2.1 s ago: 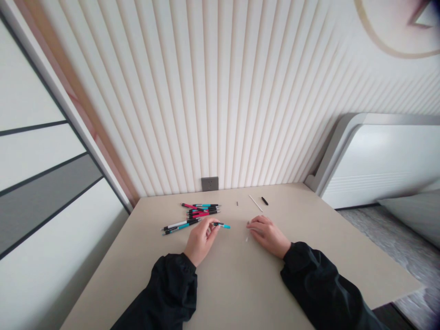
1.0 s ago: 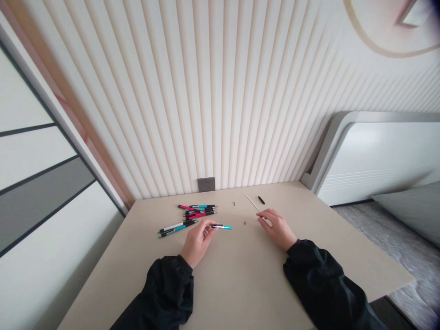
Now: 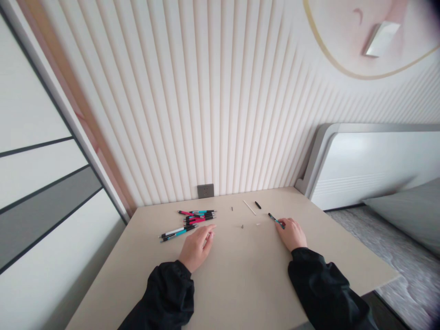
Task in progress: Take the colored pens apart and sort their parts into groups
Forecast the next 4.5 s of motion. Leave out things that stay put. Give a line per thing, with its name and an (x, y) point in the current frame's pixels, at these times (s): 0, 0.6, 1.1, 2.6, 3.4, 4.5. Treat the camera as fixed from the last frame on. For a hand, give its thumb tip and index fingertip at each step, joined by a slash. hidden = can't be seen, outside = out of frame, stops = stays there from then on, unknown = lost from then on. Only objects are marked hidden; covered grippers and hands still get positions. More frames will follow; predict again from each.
black pen grip: (190, 229) (190, 229) (192, 233) (215, 239) (217, 238) (219, 237)
left hand: (211, 236)/(216, 228) (173, 239)/(177, 234) (176, 239)/(178, 238) (215, 241)/(215, 236) (213, 240)/(214, 237) (211, 238)/(216, 235)
right hand: (278, 223)/(278, 224) (276, 227)/(271, 224) (216, 256)/(210, 260) (219, 235)/(217, 241) (221, 232)/(221, 245) (222, 231)/(221, 244)

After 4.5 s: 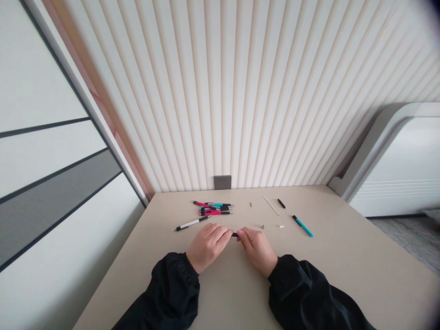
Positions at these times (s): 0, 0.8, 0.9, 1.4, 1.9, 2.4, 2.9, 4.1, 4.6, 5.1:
teal pen barrel: hidden hidden hidden hidden hidden hidden hidden (220, 228) (234, 226) (242, 226)
left hand: (228, 237)/(233, 233) (227, 237)/(229, 233) (228, 238)/(229, 233) (228, 237)/(229, 233) (229, 239)/(227, 236) (230, 240)/(227, 238) (221, 232)/(224, 232) (213, 216)/(215, 213) (226, 225)/(227, 223) (233, 233)/(236, 231)
right hand: (240, 231)/(238, 243) (239, 235)/(235, 232) (240, 234)/(235, 230) (240, 233)/(235, 232) (238, 237)/(232, 232) (236, 240)/(230, 235) (242, 234)/(237, 231) (232, 241)/(230, 226) (246, 228)/(242, 221) (243, 229)/(248, 212)

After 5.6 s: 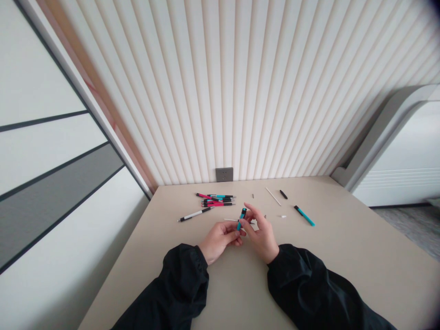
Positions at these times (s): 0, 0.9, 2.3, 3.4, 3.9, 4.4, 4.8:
teal pen barrel: (241, 219) (254, 210) (308, 213) hidden hidden (317, 211) (317, 211)
small white clicker piece: hidden hidden (242, 230) (283, 207) (282, 213) stops
left hand: (243, 233)/(247, 230) (239, 225)/(241, 228) (244, 233)/(246, 232) (235, 227)/(239, 225) (228, 222)/(235, 219) (228, 222)/(234, 219) (226, 222)/(232, 215)
right hand: (245, 221)/(245, 206) (255, 216)/(255, 202) (310, 210)/(307, 207) (283, 210)/(279, 210) (286, 213)/(281, 213) stops

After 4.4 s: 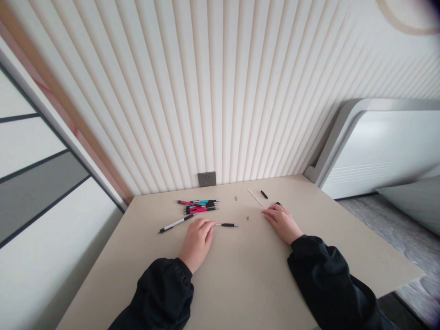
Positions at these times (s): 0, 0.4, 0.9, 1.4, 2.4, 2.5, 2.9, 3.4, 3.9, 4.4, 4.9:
black pen grip: (228, 225) (228, 225) (227, 229) (225, 231) (226, 234) stops
small pen spring: hidden hidden hidden hidden (232, 225) (234, 222) (243, 212) (238, 195) (236, 199) stops
left hand: (211, 229)/(218, 225) (209, 229)/(215, 221) (212, 230)/(215, 232) (219, 234)/(222, 233) (217, 232)/(222, 230) (218, 233)/(223, 230) (217, 230)/(220, 231) (217, 231)/(217, 237) (217, 231)/(218, 238) (217, 232)/(218, 237) (216, 230)/(219, 222)
right hand: (266, 215)/(262, 214) (265, 216)/(263, 213) (235, 232)/(230, 227) (228, 233)/(227, 232) (234, 228)/(232, 222) (233, 229)/(231, 227) (247, 212)/(244, 212) (241, 194)/(241, 195) (244, 197)/(243, 197) (239, 196)/(237, 197) (235, 220)/(238, 224)

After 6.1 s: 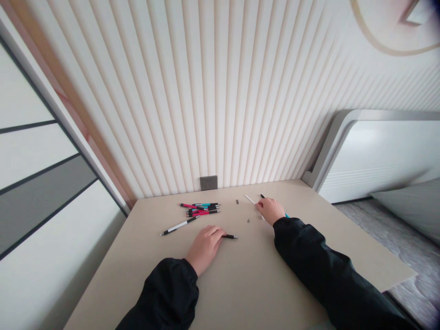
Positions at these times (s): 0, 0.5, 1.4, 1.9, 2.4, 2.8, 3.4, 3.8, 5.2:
black pen grip: (228, 237) (220, 227) (225, 230) (224, 231) (225, 233) (227, 235) stops
silver pen tip cone: (236, 237) (234, 235) (231, 229) (243, 220) (254, 212) (251, 218) (250, 220) (251, 220) hidden
left hand: (222, 238)/(228, 237) (215, 229)/(223, 228) (222, 233)/(228, 230) (222, 234)/(227, 232) (223, 236)/(226, 234) (224, 237)/(229, 237) stops
right hand: (259, 204)/(260, 208) (225, 227)/(221, 225) (231, 227)/(226, 225) (230, 231)/(226, 227) (257, 212)/(253, 202) (255, 222)/(249, 214) (253, 221)/(250, 219) stops

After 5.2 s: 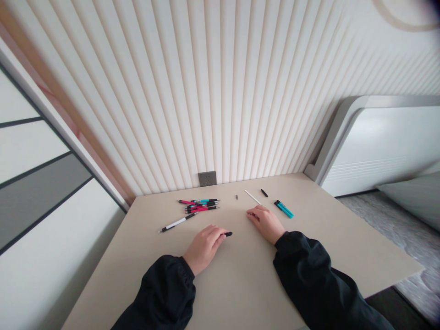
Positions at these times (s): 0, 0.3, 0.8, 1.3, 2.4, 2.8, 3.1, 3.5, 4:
black pen grip: (228, 234) (228, 235) (226, 234) (225, 233) (227, 229) (227, 230) (229, 228) (229, 228) (271, 191)
right hand: (250, 215)/(247, 216) (250, 214)/(247, 215) (250, 211)/(247, 206) (232, 241)/(224, 232) (235, 230)/(234, 231) (234, 232)/(233, 231) (234, 232)/(232, 229) (234, 231)/(232, 229) (275, 192)/(275, 195)

